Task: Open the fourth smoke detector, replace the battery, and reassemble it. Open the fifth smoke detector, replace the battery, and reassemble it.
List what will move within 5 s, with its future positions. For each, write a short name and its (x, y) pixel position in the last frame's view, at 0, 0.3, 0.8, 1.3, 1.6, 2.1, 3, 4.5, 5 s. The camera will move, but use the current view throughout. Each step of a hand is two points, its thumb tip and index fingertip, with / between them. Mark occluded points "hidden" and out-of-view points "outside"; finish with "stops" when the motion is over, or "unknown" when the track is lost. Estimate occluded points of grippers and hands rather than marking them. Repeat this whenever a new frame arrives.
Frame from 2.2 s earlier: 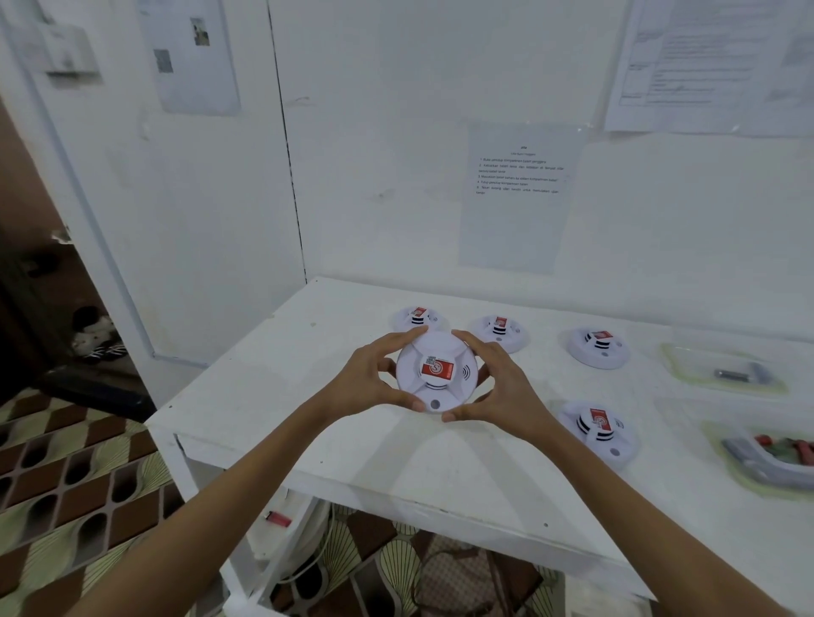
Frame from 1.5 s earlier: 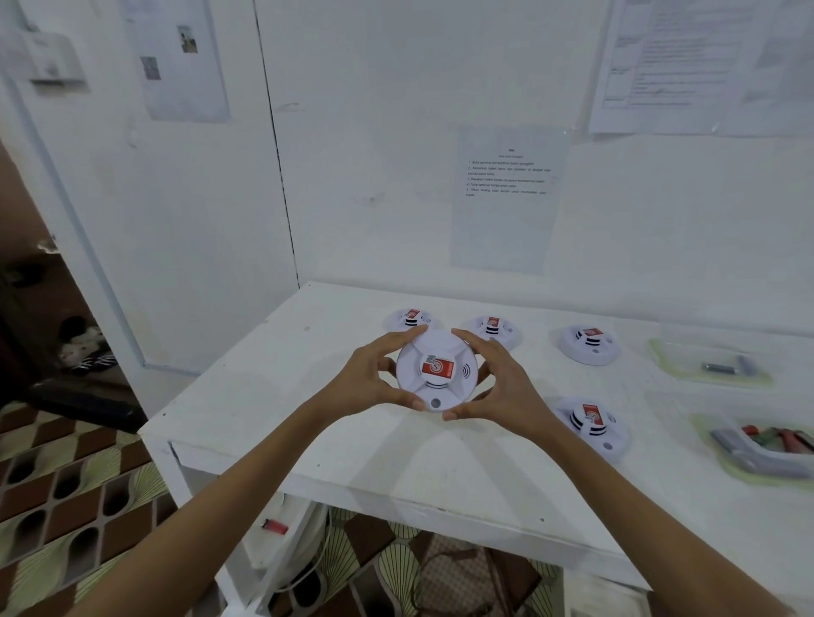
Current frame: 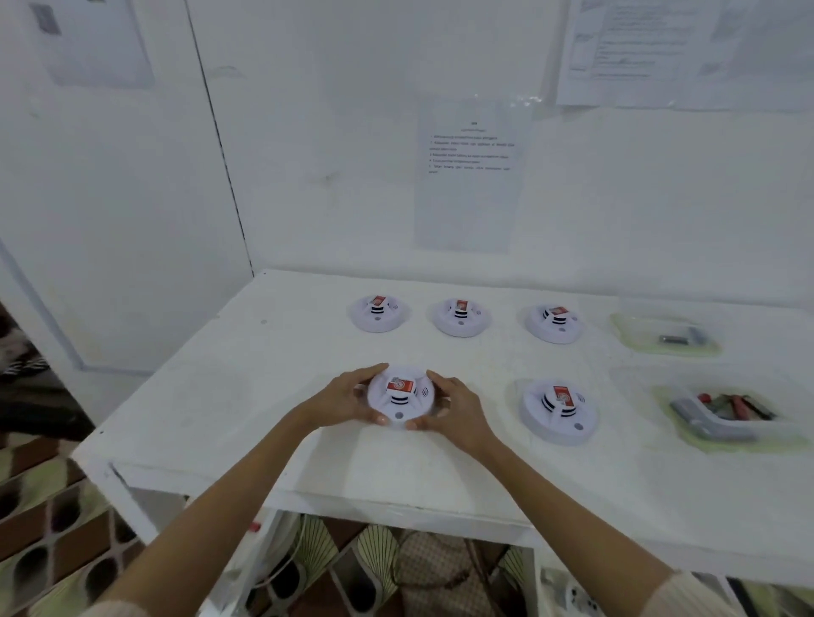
white round smoke detector: (558, 410) (558, 410) (558, 410) (559, 407) (562, 406) (564, 401) (576, 400) (558, 391) (567, 382)
white mounting plate: hidden hidden hidden hidden hidden (565, 402) (567, 398) (553, 389) (559, 381)
left hand: (385, 428)/(388, 371) (411, 406)/(399, 355) (538, 419)/(536, 356) (578, 448)/(553, 379) (586, 439)/(549, 368) (581, 432)/(556, 380) (583, 446)/(573, 358) (572, 432)/(557, 349) (581, 422)/(564, 340)
right hand: (403, 427)/(419, 381) (413, 418)/(431, 365) (551, 402)/(555, 360) (581, 448)/(580, 392) (576, 442)/(576, 390) (590, 393)/(568, 372) (580, 403)/(578, 364) (571, 418)/(567, 363) (577, 405)/(580, 351)

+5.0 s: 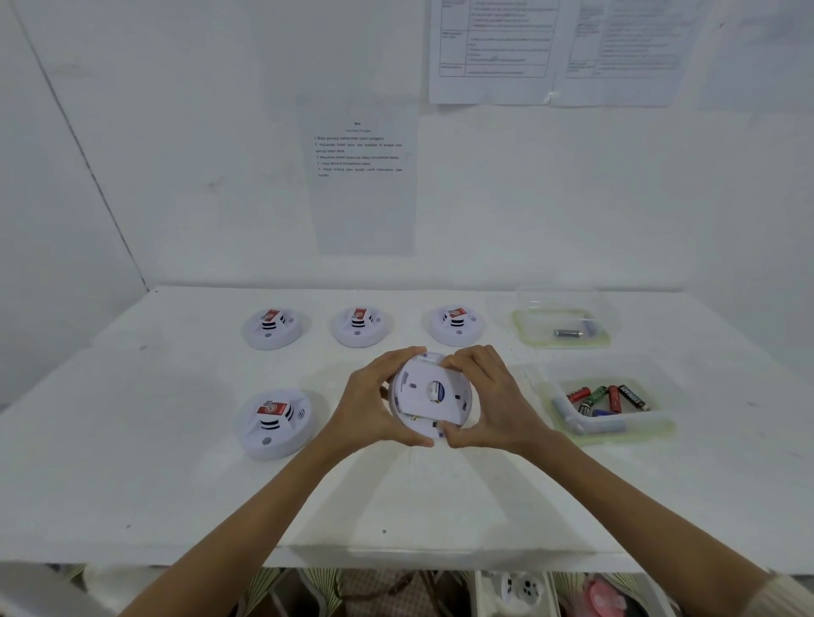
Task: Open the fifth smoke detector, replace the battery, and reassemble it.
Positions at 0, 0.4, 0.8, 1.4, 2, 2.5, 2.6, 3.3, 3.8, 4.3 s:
white round smoke detector: (430, 396) (431, 391) (433, 390) (429, 392) (402, 371) (407, 377) (411, 374) (547, 355) (600, 355) (614, 361)
white mounting plate: (432, 392) (432, 386) (434, 386) (432, 390) (460, 411) (457, 435) stops
blue and yellow battery: hidden hidden hidden hidden (413, 372) (416, 381) (421, 375) (561, 357) (616, 357) (633, 361)
green battery: hidden hidden hidden hidden (425, 374) (428, 382) (433, 377) (571, 357) (625, 359) (642, 357)
left hand: (437, 437)/(427, 352) (436, 432)/(431, 346) (432, 433)/(431, 345) (432, 440)/(428, 351) (401, 420)/(398, 330) (404, 426)/(406, 338) (409, 423)/(409, 335) (540, 402)/(548, 317) (608, 394)/(600, 320) (628, 397)/(616, 326)
right hand: (440, 418)/(443, 361) (437, 417)/(429, 351) (438, 423)/(428, 360) (438, 425)/(419, 361) (454, 435)/(454, 381) (449, 380)/(441, 351) (442, 378)/(441, 340) (557, 371)/(557, 306) (604, 378)/(598, 304) (617, 366)/(609, 299)

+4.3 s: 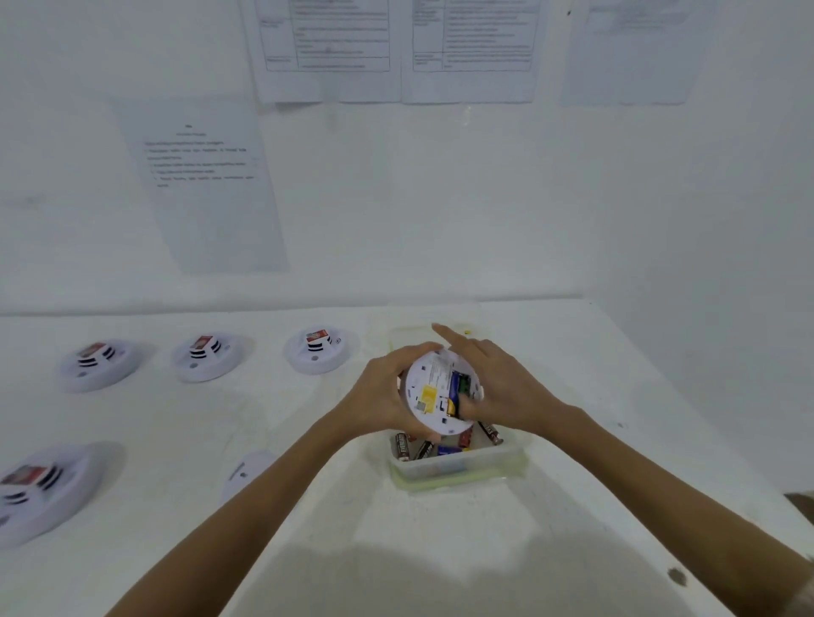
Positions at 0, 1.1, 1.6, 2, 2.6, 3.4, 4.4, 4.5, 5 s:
white round smoke detector: (441, 392) (429, 382) (419, 366) (421, 372) (422, 366) (416, 368) (414, 293) (410, 295) (411, 300)
blue and yellow battery: (454, 393) (451, 386) (449, 451) stops
green battery: (464, 387) (444, 395) (439, 371) (443, 377) (447, 360) (486, 437) stops
left hand: (447, 436)/(445, 350) (435, 422)/(437, 340) (420, 410)/(418, 324) (431, 415)/(422, 329) (426, 409)/(419, 321) (414, 410)/(419, 320) (413, 327)/(408, 265) (409, 329)/(404, 267) (410, 333)/(408, 270)
right hand: (454, 395)/(437, 319) (449, 404)/(426, 323) (447, 371)/(439, 351) (439, 350)/(443, 358) (434, 370)/(442, 332) (454, 378)/(463, 384) (433, 296)/(430, 276) (438, 299)/(441, 286) (446, 338)/(427, 342)

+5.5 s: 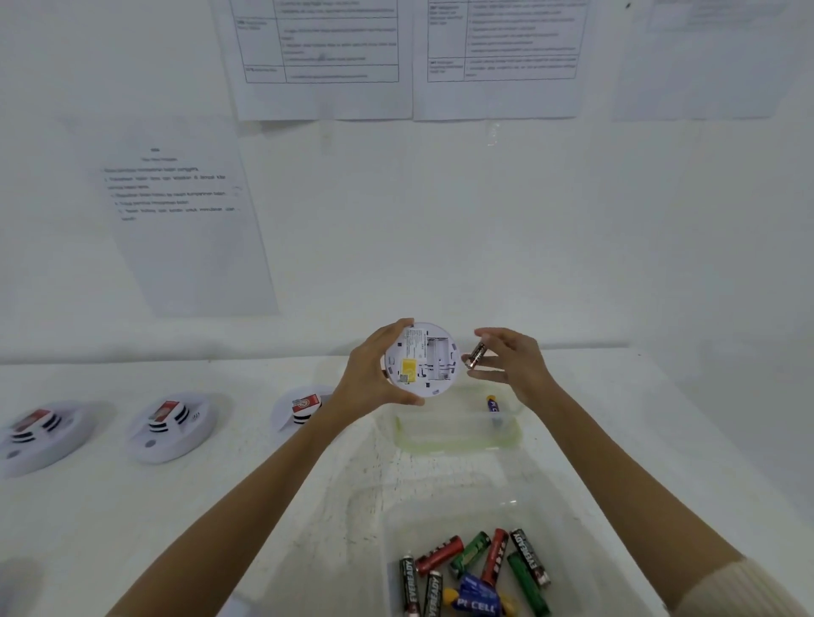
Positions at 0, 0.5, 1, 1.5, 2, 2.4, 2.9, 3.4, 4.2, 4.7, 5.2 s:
black and silver battery: (477, 354) (463, 354) (450, 356) (457, 360) (442, 360) (442, 363) (445, 363) (444, 350) (448, 350) (454, 359) (454, 352)
blue and yellow battery: (493, 410) (493, 410) (493, 410) (493, 410) (494, 412) (468, 398) (479, 341) (436, 362) (440, 371) (439, 358) (441, 352)
left hand: (423, 404)/(410, 326) (426, 404)/(415, 323) (431, 401)/(420, 320) (437, 404)/(428, 320) (422, 406)/(409, 327) (422, 408)/(410, 329) (424, 407)/(411, 328) (428, 406)/(414, 328) (430, 406)/(415, 328) (430, 403)/(410, 324) (437, 398)/(417, 319)
right hand: (481, 339)/(474, 337) (457, 347)/(455, 327) (445, 332)/(446, 337) (452, 342)/(461, 334) (481, 383)/(489, 373) (471, 397)/(462, 393) (477, 337)/(463, 323) (441, 364)/(441, 360) (440, 387)/(429, 361) (431, 366)/(437, 322) (434, 370)/(446, 321)

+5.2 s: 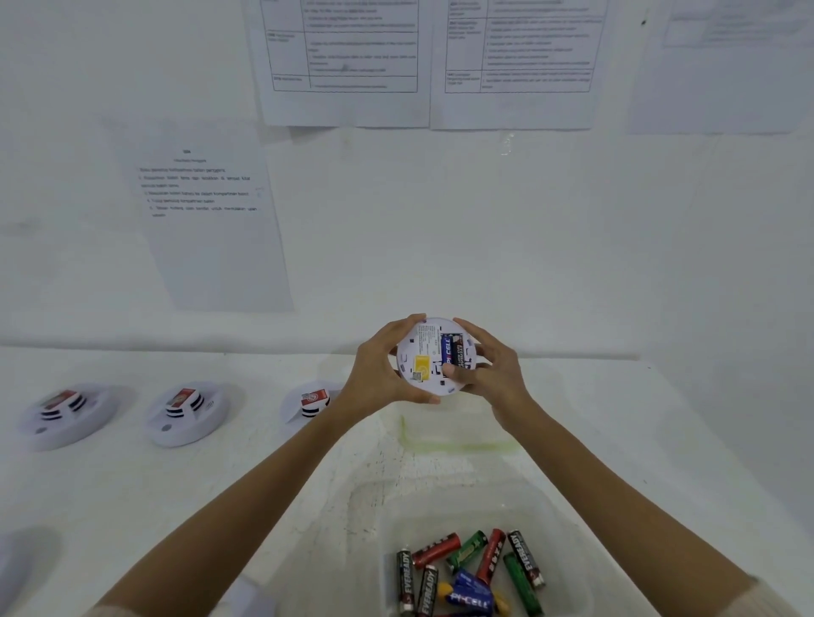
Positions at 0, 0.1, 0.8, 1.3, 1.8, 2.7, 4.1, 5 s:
white round smoke detector: (435, 356) (435, 356) (318, 404) (138, 522) outside (59, 589) (70, 578) (48, 555)
white mounting plate: (247, 599) (247, 599) (247, 599) (247, 599) (216, 584) (144, 550) (146, 532) (109, 521)
black and silver battery: (458, 351) (457, 351) (348, 404) (171, 522) outside hidden hidden hidden
blue and yellow battery: (446, 352) (445, 352) (318, 409) (114, 541) outside hidden hidden hidden
left hand: (441, 397)/(425, 319) (439, 397)/(424, 318) (310, 457)/(307, 352) (112, 604)/(136, 458) outside/(89, 544) outside/(72, 504) outside/(66, 494) outside/(59, 456)
right hand: (440, 371)/(453, 323) (440, 366)/(454, 319) (326, 459)/(341, 350) (138, 598)/(173, 453) outside/(159, 522) outside/(93, 507) outside/(92, 497) (4, 616)/(47, 486)

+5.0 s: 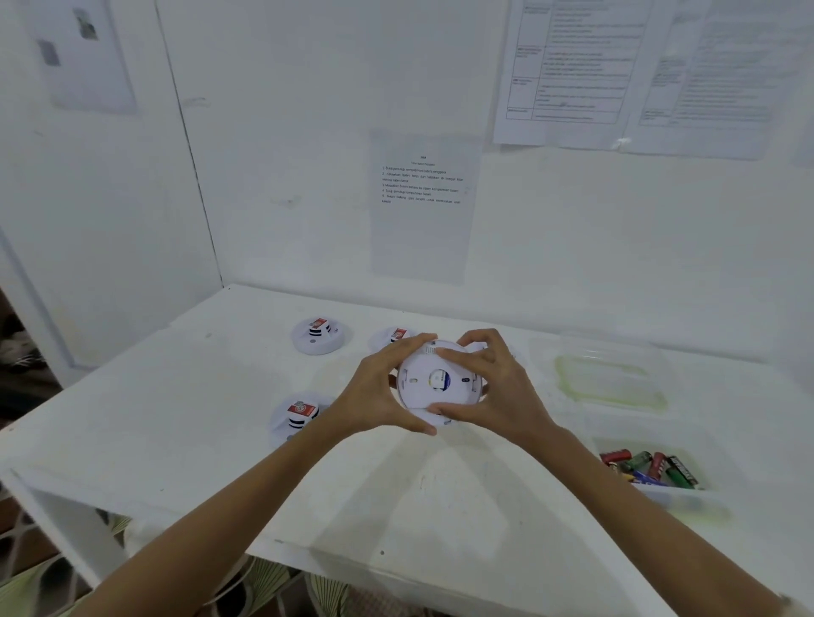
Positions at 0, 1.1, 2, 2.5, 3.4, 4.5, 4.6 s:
white round smoke detector: (439, 383) (438, 401) (427, 390) (428, 393) (433, 381) stops
white mounting plate: (440, 380) (442, 397) (441, 385) (460, 384) (451, 381) (434, 378) (434, 378)
left hand: (440, 424)/(434, 335) (440, 440)/(441, 354) (437, 436)/(426, 350) (440, 443)/(432, 353) (445, 424)/(432, 338) stops
right hand: (432, 405)/(439, 347) (443, 433)/(430, 365) (449, 402)/(430, 373) (435, 403)/(444, 351) (430, 401)/(420, 365) (440, 402)/(435, 381) (439, 399)/(430, 363)

